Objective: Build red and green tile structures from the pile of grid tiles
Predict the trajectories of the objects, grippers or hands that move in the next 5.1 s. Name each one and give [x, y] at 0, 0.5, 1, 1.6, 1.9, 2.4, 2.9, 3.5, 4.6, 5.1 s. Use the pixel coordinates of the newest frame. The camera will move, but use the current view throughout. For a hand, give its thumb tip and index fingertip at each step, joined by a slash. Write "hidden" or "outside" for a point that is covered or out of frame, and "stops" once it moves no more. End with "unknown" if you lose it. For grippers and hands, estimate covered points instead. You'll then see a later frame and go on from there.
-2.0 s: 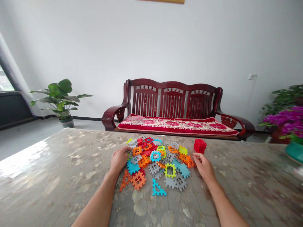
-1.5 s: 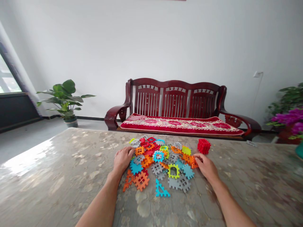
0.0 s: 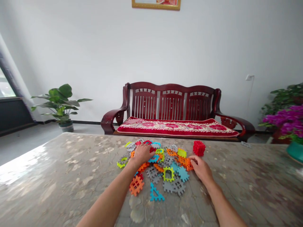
solid red square tile: hidden hidden hidden hidden hidden [141, 149] [141, 149] [141, 150] [147, 153] [147, 153]
left hand: [153, 151]/[152, 151] [154, 151]/[152, 151] [153, 148]/[152, 151] [162, 152]/[161, 154] [150, 140]/[150, 141] unknown
right hand: [192, 160]/[188, 159] [191, 160]/[188, 159] [192, 160]/[188, 159] [192, 160]/[188, 159] [192, 160]/[188, 159] [192, 160]/[188, 159] [192, 159]/[188, 159] [192, 159]/[188, 159] [193, 158]/[190, 157] [176, 161]/[174, 156]

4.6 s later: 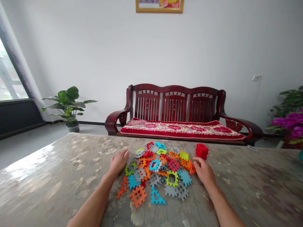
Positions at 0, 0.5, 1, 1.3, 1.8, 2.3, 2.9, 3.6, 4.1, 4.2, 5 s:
red square grid tile: [173, 165] [173, 165] [175, 165] [189, 160] [202, 168] [204, 167] [208, 162] [203, 145] stops
red square grid tile: [165, 158] [165, 158] [165, 158] [165, 158] [165, 158] [165, 158] [165, 158] [165, 158] [165, 158] [165, 158] [170, 155]
left hand: [128, 151]/[129, 150] [130, 158]/[130, 153] stops
right hand: [195, 161]/[192, 160] [178, 164]/[176, 159] [177, 163]/[177, 156] [192, 155]/[192, 152] [206, 162]/[205, 161] [200, 169]/[200, 159] [204, 161]/[208, 154] [199, 144]/[205, 137] [199, 147]/[204, 139] [199, 146]/[202, 139] [176, 158]/[171, 155]

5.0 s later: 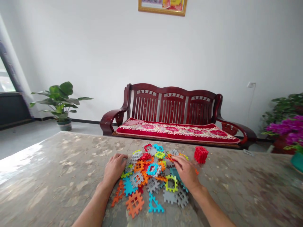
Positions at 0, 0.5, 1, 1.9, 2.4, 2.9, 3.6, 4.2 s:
red square grid tile: [170, 158] [206, 174] [204, 174] [203, 149] stops
right hand: [176, 161]/[171, 158] [211, 176]/[205, 171] [206, 178]/[205, 172] [204, 150]/[208, 145] [204, 149]/[208, 143] [194, 169]/[194, 162] [196, 170]/[192, 163] [194, 166]/[191, 161]

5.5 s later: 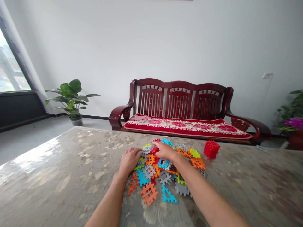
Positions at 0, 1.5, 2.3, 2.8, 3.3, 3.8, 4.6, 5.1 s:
solid red square tile: [154, 150] [187, 151] [194, 160] [216, 143] [215, 143] stops
red square grid tile: hidden hidden hidden [198, 160] [198, 160] [199, 161] [209, 157] [212, 163]
right hand: [158, 153]/[151, 143] [194, 152]/[187, 148] [194, 164]/[194, 155] [215, 144]/[220, 141] [214, 144]/[217, 140] [198, 163]/[196, 154] [207, 160]/[207, 152] [215, 164]/[214, 157]

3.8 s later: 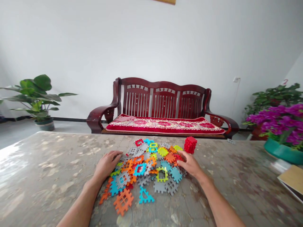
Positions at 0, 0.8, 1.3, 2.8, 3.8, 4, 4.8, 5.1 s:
red square grid tile: [179, 158] [187, 154] [190, 159] [194, 152] [191, 139] stops
left hand: [120, 155]/[122, 154] [120, 155]/[122, 154] [120, 155]/[123, 154] [119, 155]/[122, 154] [120, 155]/[122, 154] [120, 155]/[122, 154] [115, 159]/[123, 157] [114, 160]/[122, 158]
right hand: [178, 160]/[176, 152] [185, 156]/[186, 149] [193, 159]/[192, 153] [194, 155]/[196, 149] [194, 141]/[198, 135] [191, 149]/[191, 146] [181, 156]/[179, 155] [159, 149]/[156, 147]

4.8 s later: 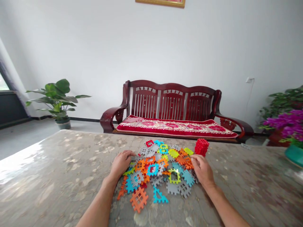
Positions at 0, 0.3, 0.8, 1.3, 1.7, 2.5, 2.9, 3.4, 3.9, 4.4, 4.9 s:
red open-frame tile: [150, 143] [150, 143] [149, 144] [148, 144] [174, 145] [201, 168] [204, 162] [207, 140] [203, 141] stops
left hand: [129, 158]/[135, 156] [127, 159]/[134, 158] [128, 158]/[134, 156] [129, 158]/[134, 156] [129, 158]/[134, 156] [129, 157]/[134, 156] [129, 157]/[133, 156] [129, 157]/[133, 156] [129, 157]/[134, 156] [138, 160]/[139, 156] [133, 158]/[135, 155]
right hand: [193, 159]/[190, 157] [170, 150]/[167, 148] [150, 148]/[149, 147] [149, 148]/[149, 148] [174, 146]/[174, 148] [207, 175]/[197, 161] [202, 168]/[199, 160] [202, 141]/[208, 140] [200, 140]/[206, 138] [166, 166]/[164, 157] [164, 171]/[158, 166]

